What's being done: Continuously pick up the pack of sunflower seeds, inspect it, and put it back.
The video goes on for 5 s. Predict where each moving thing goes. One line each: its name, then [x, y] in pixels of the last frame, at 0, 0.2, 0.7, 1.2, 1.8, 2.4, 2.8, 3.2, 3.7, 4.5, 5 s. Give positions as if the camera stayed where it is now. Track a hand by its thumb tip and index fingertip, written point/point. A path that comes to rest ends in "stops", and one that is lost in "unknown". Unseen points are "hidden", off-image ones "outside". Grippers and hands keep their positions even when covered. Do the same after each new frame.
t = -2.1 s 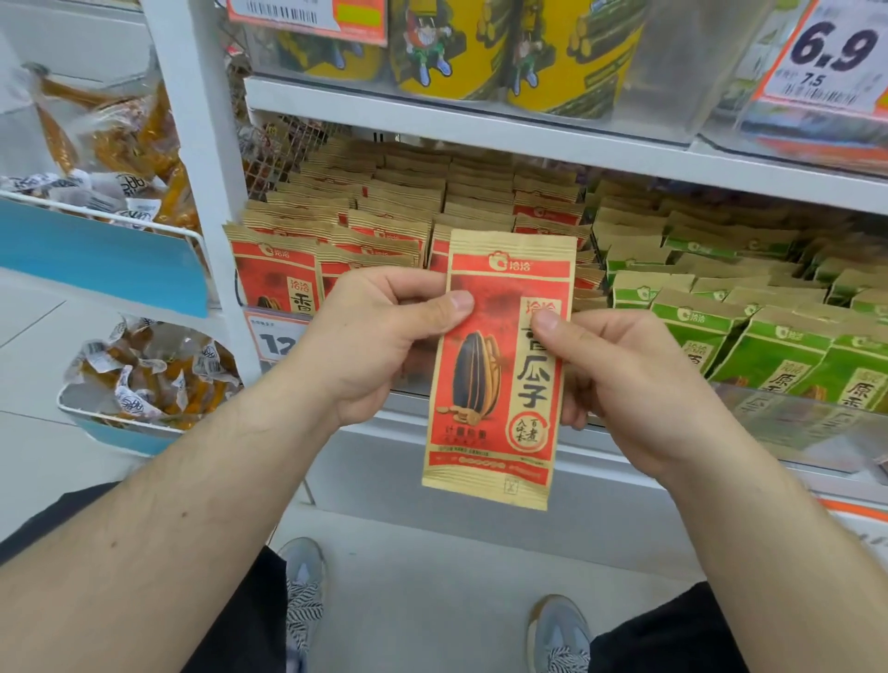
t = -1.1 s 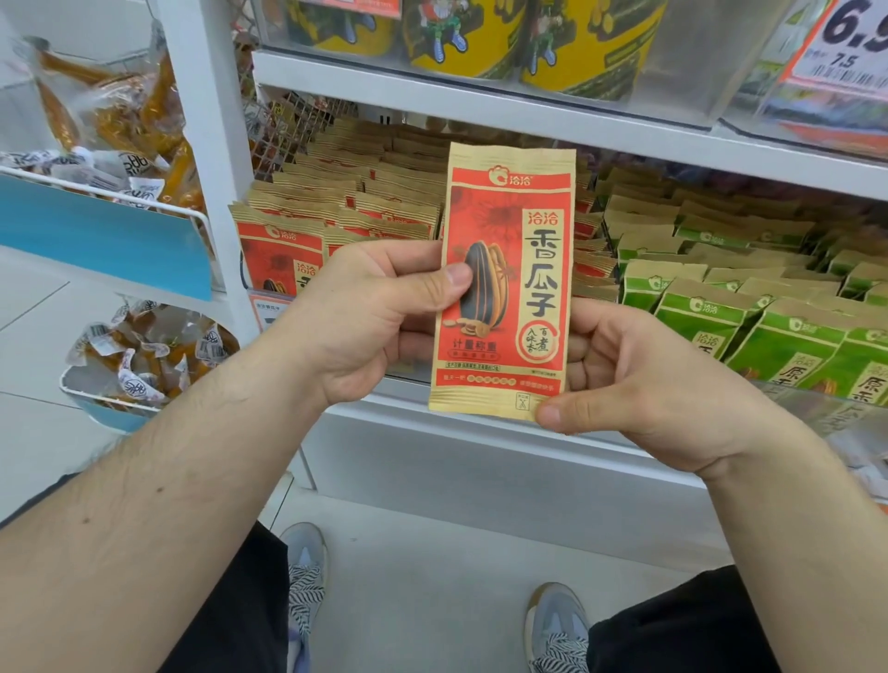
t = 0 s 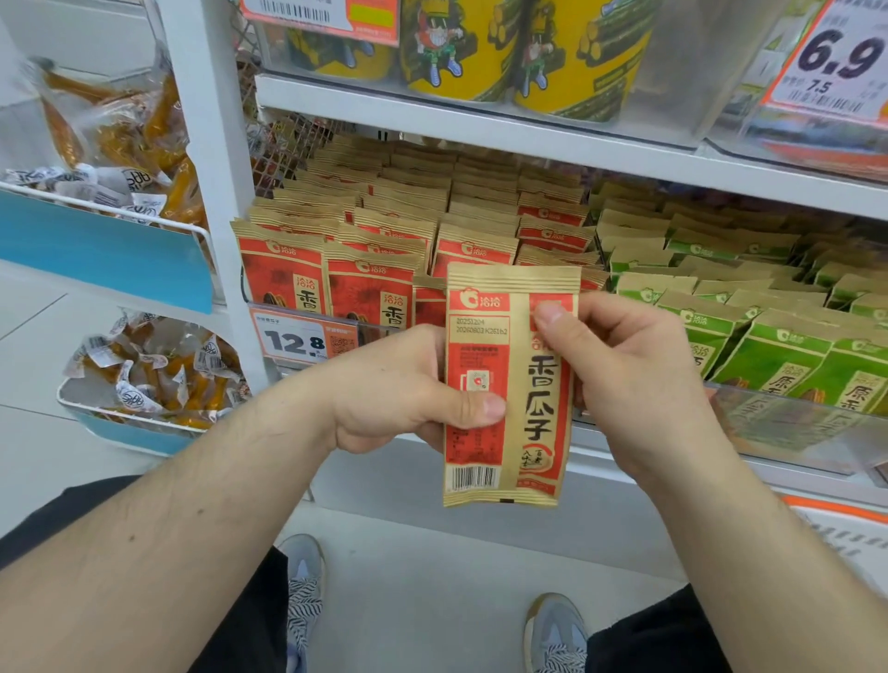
red sunflower seed pack: [509, 384] [512, 386] [485, 338] [480, 332] [498, 296] [500, 343] [510, 373] [516, 383] [532, 372] [474, 176] [494, 106]
red sunflower seed pack: [430, 308] [430, 308] [430, 308] [430, 308] [430, 308] [430, 308] [430, 308] [456, 325] [422, 245] [327, 326] [331, 323]
left hand: [500, 409]/[525, 379] [502, 405]/[530, 378] [473, 325]/[501, 309] [471, 298]/[495, 300] [464, 294]/[476, 296] [481, 344]/[484, 318] [453, 264]/[445, 255] [448, 307]/[447, 292] [377, 200]/[388, 182] [336, 232]/[313, 181] [340, 226]/[316, 180]
right hand: [533, 308]/[522, 320] [561, 294]/[540, 337] [519, 364]/[519, 377] [516, 358]/[501, 353] [508, 317]/[467, 326] [519, 340]/[518, 327] [536, 335]/[535, 335] [534, 347]/[527, 337] [548, 332]/[553, 332] [525, 147]/[516, 144] [556, 96]/[547, 81]

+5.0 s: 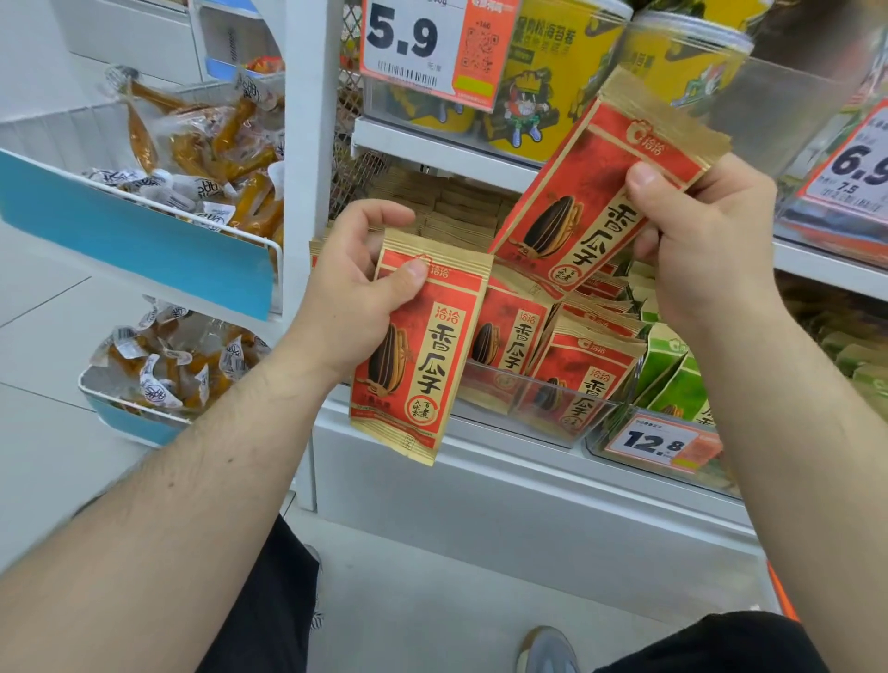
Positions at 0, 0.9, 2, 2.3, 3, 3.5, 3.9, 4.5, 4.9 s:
red sunflower seed pack: [604, 187] [516, 304] [497, 342] [517, 329] stops
red sunflower seed pack: [419, 347] [429, 360] [383, 438] [390, 438] [397, 435] [458, 417] [548, 443] [559, 438] [567, 389]
left hand: [425, 260]/[411, 219] [439, 281]/[431, 238] [437, 375]/[462, 345] [437, 373]/[466, 341] [436, 364]/[465, 342] [471, 343]/[480, 330] [535, 357]/[536, 355] [550, 365]/[547, 375] [546, 358]/[555, 370]
right hand: [632, 173]/[631, 164] [523, 281]/[537, 266] [503, 318]/[526, 299] [523, 274]/[507, 275] [510, 363]/[488, 375] [574, 288]/[541, 281] [581, 348]/[569, 374] [604, 348]/[597, 392] [595, 363]/[589, 405]

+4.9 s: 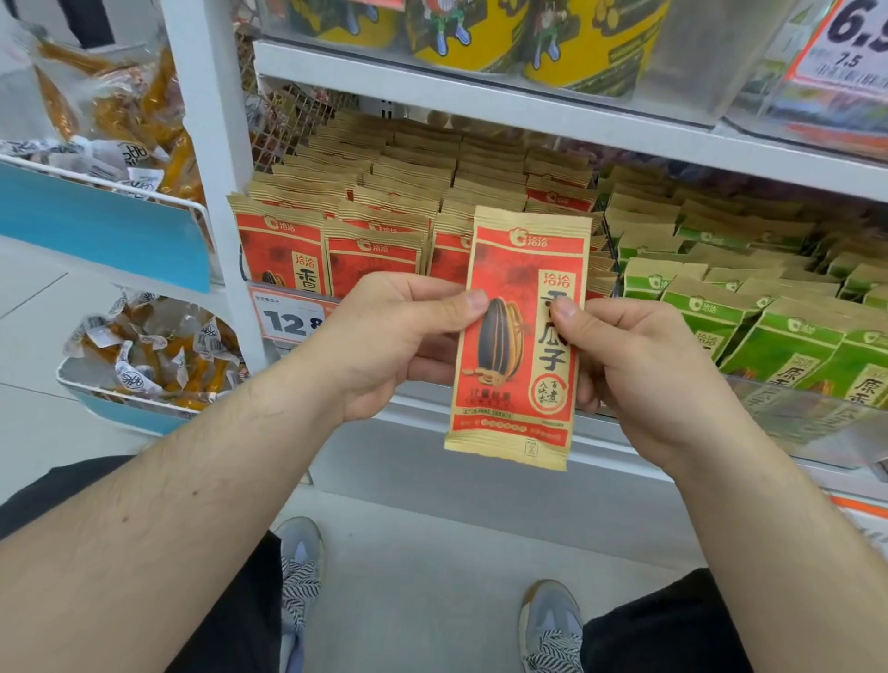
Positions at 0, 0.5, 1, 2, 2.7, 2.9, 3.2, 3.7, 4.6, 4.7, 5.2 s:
red sunflower seed pack: [518, 337] [513, 307] [522, 282] [499, 344] [491, 325] [538, 272] [508, 291] [525, 265] [457, 309] [454, 312] [468, 339]
left hand: [487, 303]/[504, 317] [482, 301]/[497, 320] [493, 365]/[496, 298] [487, 340]/[507, 317] [475, 291]/[494, 292] [459, 237]/[480, 271] [483, 301]/[486, 285] [477, 252]/[472, 218] [393, 238]/[411, 213] [397, 234]/[418, 210] [545, 269]/[549, 213]
right hand: [551, 306]/[546, 353] [542, 349]/[521, 367] [520, 386]/[506, 305] [548, 307]/[532, 355] [518, 340]/[509, 366] [530, 316]/[490, 325] [507, 337]/[466, 342] [551, 248]/[559, 241] [455, 252]/[457, 246] [453, 257]/[457, 258] [571, 223]/[590, 198]

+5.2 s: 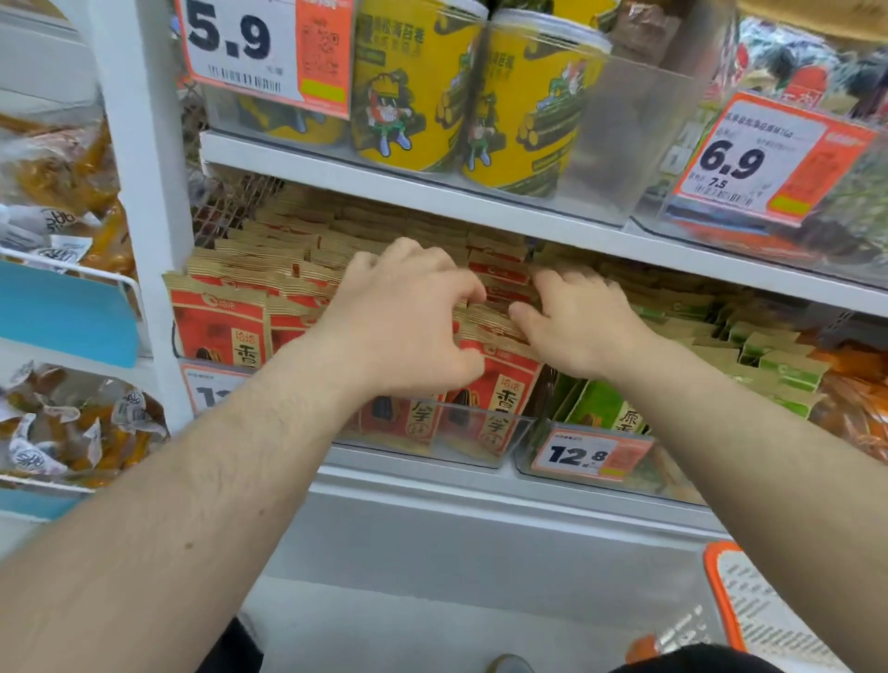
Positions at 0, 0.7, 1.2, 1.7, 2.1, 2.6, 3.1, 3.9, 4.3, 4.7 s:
red sunflower seed pack: hidden hidden hidden hidden hidden [514, 313] [560, 329] [508, 493] [519, 488] [525, 445]
left hand: [486, 350]/[488, 293] [504, 363]/[497, 303] [505, 358]/[499, 299] [504, 355]/[496, 294] [506, 358]/[494, 301] [512, 375]/[512, 313] [546, 273]/[554, 277] [520, 371]/[511, 362] [516, 369]/[510, 363] [527, 390]/[532, 388]
right hand: [509, 299]/[526, 275] [496, 283]/[497, 297] [483, 278]/[491, 284] [473, 276]/[485, 283] [483, 288]/[500, 305] [498, 367]/[512, 380] [615, 341]/[595, 329] [570, 375]/[562, 385] [571, 371]/[566, 383] [570, 383]/[565, 403]

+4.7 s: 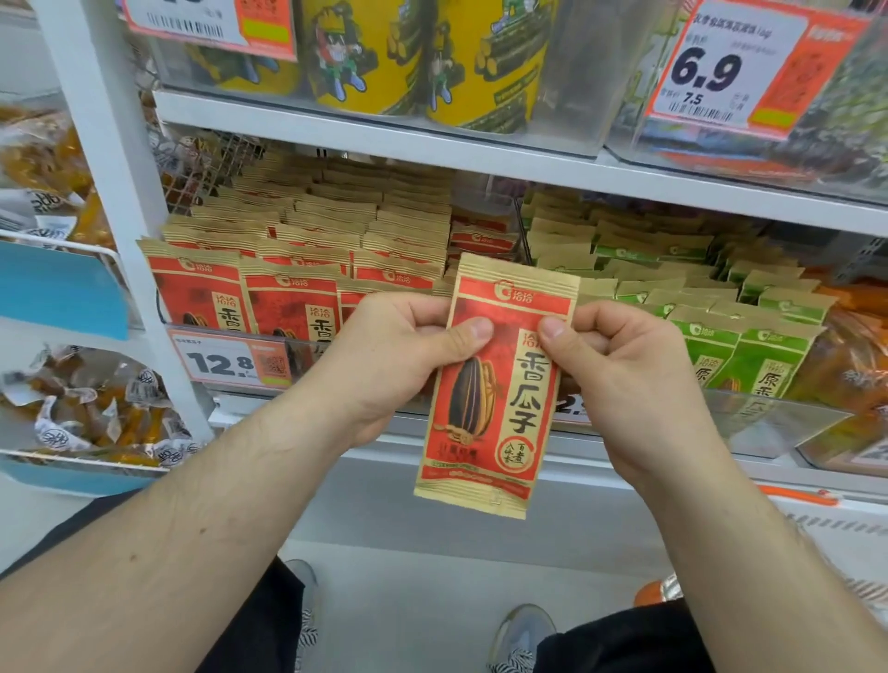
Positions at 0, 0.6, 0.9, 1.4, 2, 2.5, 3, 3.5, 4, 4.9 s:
red sunflower seed pack: [497, 386] [494, 328] [492, 326] [495, 312] [508, 383] [503, 415] [505, 369] [505, 333] [496, 337] [547, 345]
left hand: [493, 329]/[502, 329] [481, 312]/[496, 314] [479, 313]/[494, 311] [479, 314]/[483, 312] [487, 369]/[516, 354] [480, 315]/[500, 339] [483, 323]/[503, 323] [477, 328]/[506, 322] [505, 337]/[499, 321] [544, 248]/[513, 292]
right hand: [540, 322]/[538, 343] [522, 387]/[511, 366] [514, 402]/[501, 353] [500, 378]/[507, 311] [558, 304]/[569, 289] [558, 313]/[540, 351] [528, 341]/[532, 382] [528, 368]/[519, 380] [470, 362]/[431, 390] [574, 345]/[572, 336]

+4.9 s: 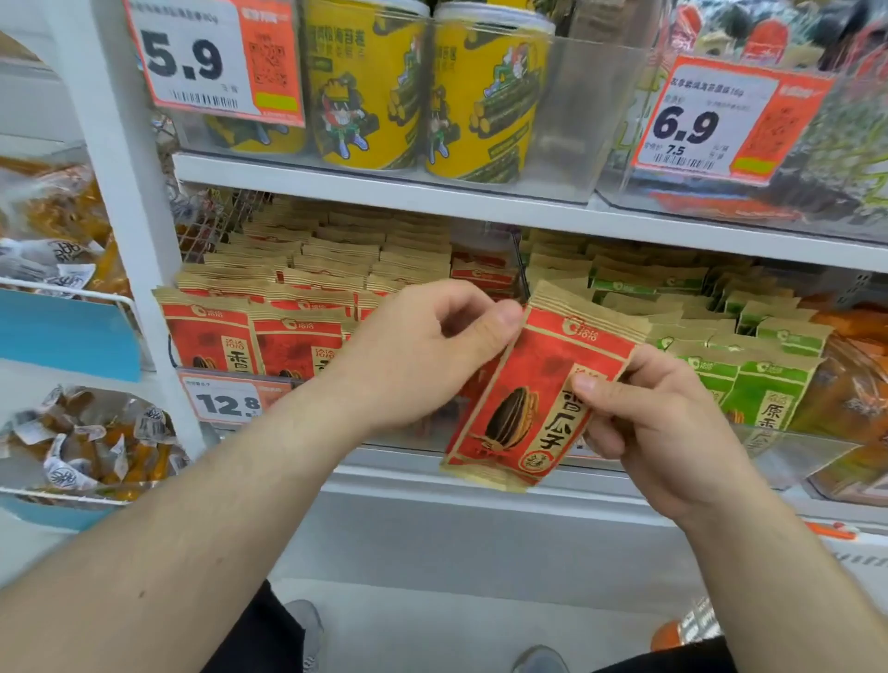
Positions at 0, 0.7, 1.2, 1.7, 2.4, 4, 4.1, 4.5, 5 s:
red sunflower seed pack: [545, 387] [651, 338] [538, 264] [492, 244] [477, 254] hidden hidden hidden hidden
left hand: [538, 297]/[511, 335] [517, 293]/[492, 251] [515, 314]/[484, 294] [520, 307]/[483, 280] [482, 298]/[475, 319] [393, 275]/[411, 267] [390, 275]/[408, 268] [395, 281]/[413, 270] [398, 295]/[415, 279]
right hand: [572, 386]/[569, 377] [700, 329]/[718, 354] [575, 292]/[558, 235] [515, 236]/[515, 216] [494, 253]/[484, 251] unknown

